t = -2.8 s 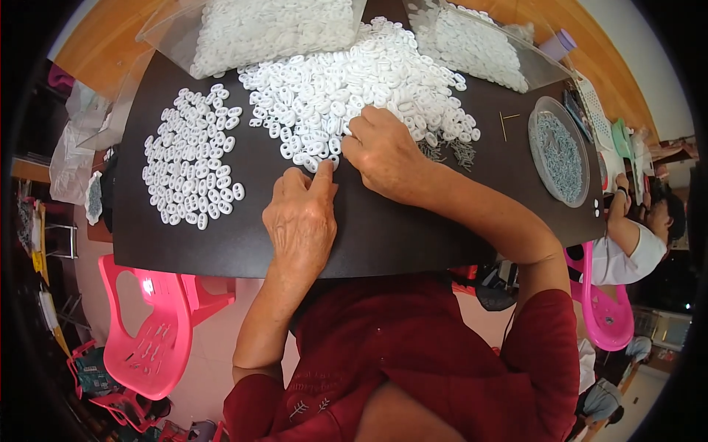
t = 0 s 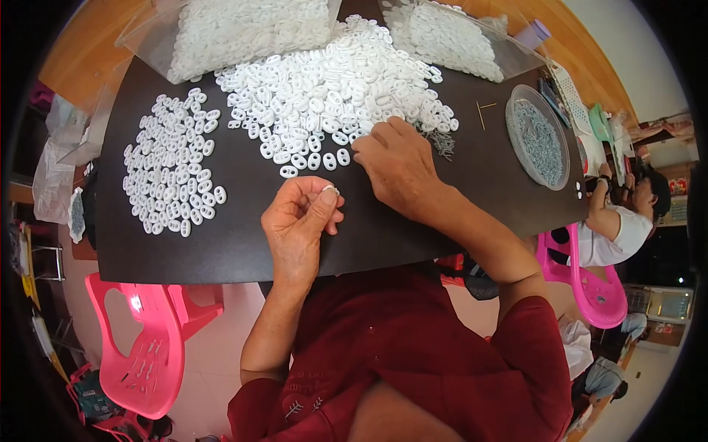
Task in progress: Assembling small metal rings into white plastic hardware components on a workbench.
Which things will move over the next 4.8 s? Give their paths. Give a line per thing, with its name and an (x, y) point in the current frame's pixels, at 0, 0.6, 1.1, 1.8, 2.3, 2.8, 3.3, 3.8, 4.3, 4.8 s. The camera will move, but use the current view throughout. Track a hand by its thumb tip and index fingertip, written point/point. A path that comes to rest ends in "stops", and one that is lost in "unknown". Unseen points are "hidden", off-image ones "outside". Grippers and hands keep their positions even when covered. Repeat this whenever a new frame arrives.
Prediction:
right hand: (366, 158)/(366, 153) (383, 154)/(383, 149) (377, 156)/(380, 157) (356, 192)/(351, 186) (349, 198)/(346, 191) (347, 200)/(345, 190) (347, 201)/(345, 192) (339, 195)/(338, 185) (345, 196)/(342, 189) (340, 193)/(339, 192)

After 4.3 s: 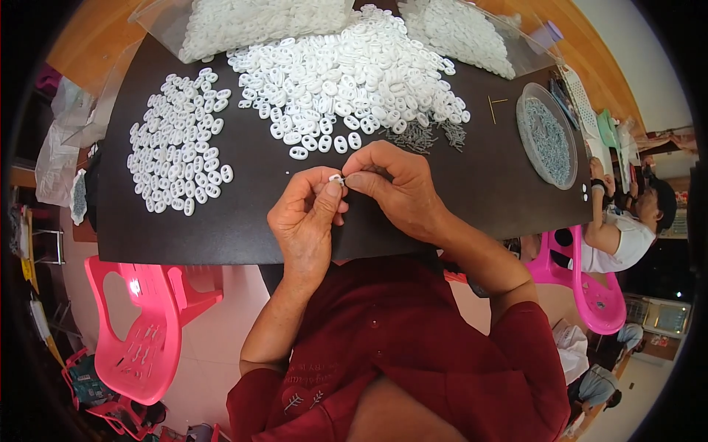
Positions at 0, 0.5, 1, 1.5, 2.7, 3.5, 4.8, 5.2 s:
small metal spring: (343, 180) (342, 179) (341, 177) (340, 176) (332, 170) (339, 179) hidden hidden
white oval two-hole plastic shell: (354, 140) (354, 140) (354, 140) (356, 147) (352, 166) (345, 167) (341, 173) (343, 175)
left hand: (335, 180)/(339, 175) (337, 183)/(339, 179) (332, 181)/(333, 174) (329, 181)/(330, 174) (318, 175)/(322, 170) (334, 185)/(333, 174) (338, 182)/(335, 169) (338, 182)/(336, 161)
right hand: (354, 180)/(351, 173) (349, 177)/(348, 175) (385, 148)/(382, 132) (359, 154)/(366, 147) (360, 169)/(357, 156) (355, 169)/(354, 156) (354, 178)/(350, 167) (355, 183)/(350, 169)

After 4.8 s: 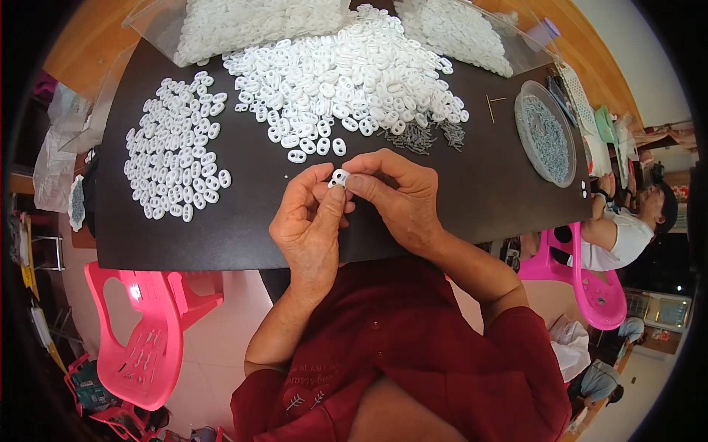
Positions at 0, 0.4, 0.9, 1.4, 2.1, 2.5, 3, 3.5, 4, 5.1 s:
white plastic cord lock insert: (334, 185) (336, 185) (346, 187) (349, 186) (354, 190) (353, 191) (354, 195) (350, 197) (347, 197) hidden
white oval two-hole plastic shell: (341, 177) (342, 179) (347, 177) (349, 177) (354, 180) (352, 183) (352, 186) (346, 191) (344, 191) hidden
left hand: (338, 186)/(334, 173) (338, 185)/(335, 164) (340, 182)/(339, 164) (344, 184)/(341, 164) (344, 189)/(342, 166) (340, 191)/(338, 169) (342, 193)/(339, 174) (334, 198)/(335, 184) (327, 196)/(335, 187) (322, 195)/(312, 172)
right hand: (354, 181)/(349, 170) (355, 186)/(349, 172) (352, 195)/(351, 169) (355, 192)/(355, 168) (362, 196)/(363, 175) (358, 197)/(357, 170) (358, 198)/(359, 174) (353, 199)/(355, 177) (353, 196)/(353, 179) (496, 51)/(501, 37)

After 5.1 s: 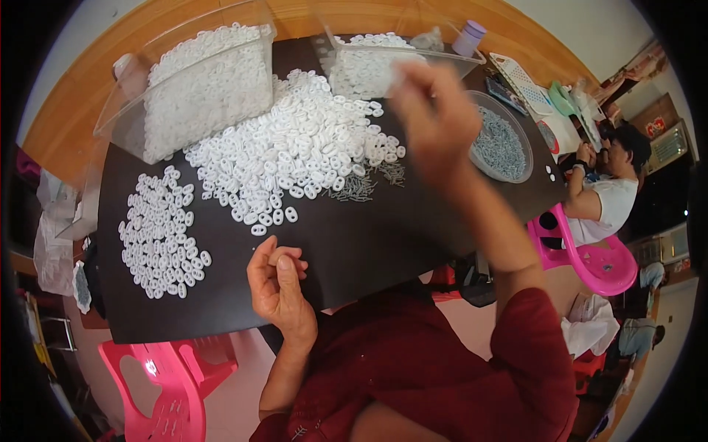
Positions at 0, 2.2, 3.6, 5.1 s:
left hand: (284, 256)/(273, 238) (293, 252)/(290, 239) (308, 252)/(298, 215) (290, 216)/(289, 207)
right hand: (401, 86)/(400, 72) (351, 202)/(345, 199) (353, 196)/(345, 189) (348, 203)/(344, 199)

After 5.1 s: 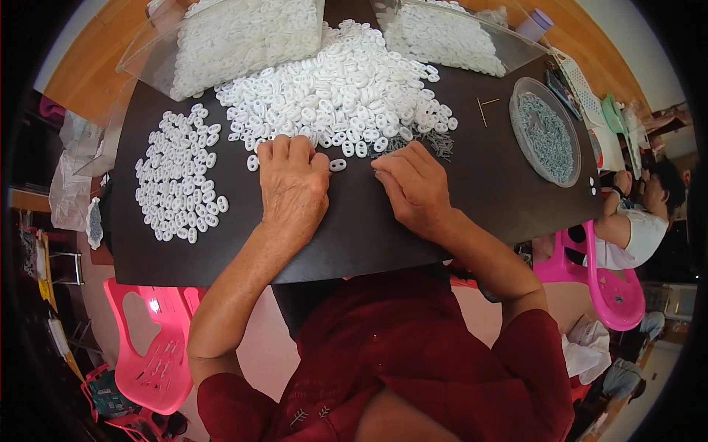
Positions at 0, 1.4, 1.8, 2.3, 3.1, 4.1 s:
white plastic cord lock insert: hidden (347, 196) (342, 191) (335, 187) (309, 198) (326, 199)
small metal spring: hidden (354, 196) (348, 191) (343, 188) (317, 195) (334, 194)
white oval two-hole plastic shell: (337, 165) (337, 165) (337, 165) (337, 165) (337, 165) (348, 176)
left hand: (319, 173)/(319, 164) (349, 198)/(350, 192) (345, 193)/(348, 188) (337, 188)/(343, 183) (307, 199)/(310, 190) (326, 200)/(325, 186)
right hand: (385, 169)/(381, 164) (361, 198)/(355, 181) (354, 190)/(350, 179) (351, 187)/(352, 183) (356, 159)/(350, 152) (356, 172)/(346, 168)

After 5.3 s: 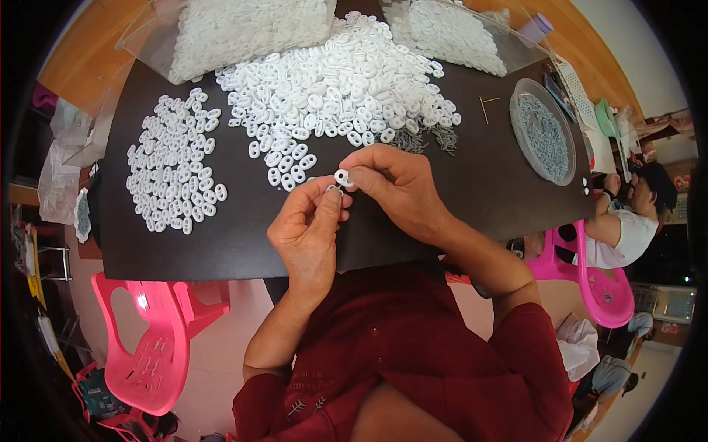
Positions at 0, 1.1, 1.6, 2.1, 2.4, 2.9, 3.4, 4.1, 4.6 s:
white plastic cord lock insert: (333, 189) (337, 187) (342, 190) (345, 193) (344, 195) (345, 198) (344, 198) (343, 201) (341, 205)
white oval two-hole plastic shell: (343, 178) (342, 179) (342, 181) (343, 184) (342, 185) (342, 188) (341, 188) (340, 192) (338, 197)
left hand: (334, 190)/(338, 180) (336, 189)/(330, 165) (330, 187)/(329, 168) (333, 189)/(332, 173) (332, 191)/(331, 175) (335, 194)/(330, 171) (333, 193)/(328, 175) (332, 198)/(328, 179) (327, 198)/(327, 183)
right hand: (354, 175)/(346, 169) (352, 196)/(343, 168) (349, 199)/(345, 167) (349, 199)/(346, 170) (348, 202)/(348, 172) (347, 205)/(345, 175) (345, 205)/(345, 175) (342, 209)/(343, 177) (338, 213)/(341, 182)

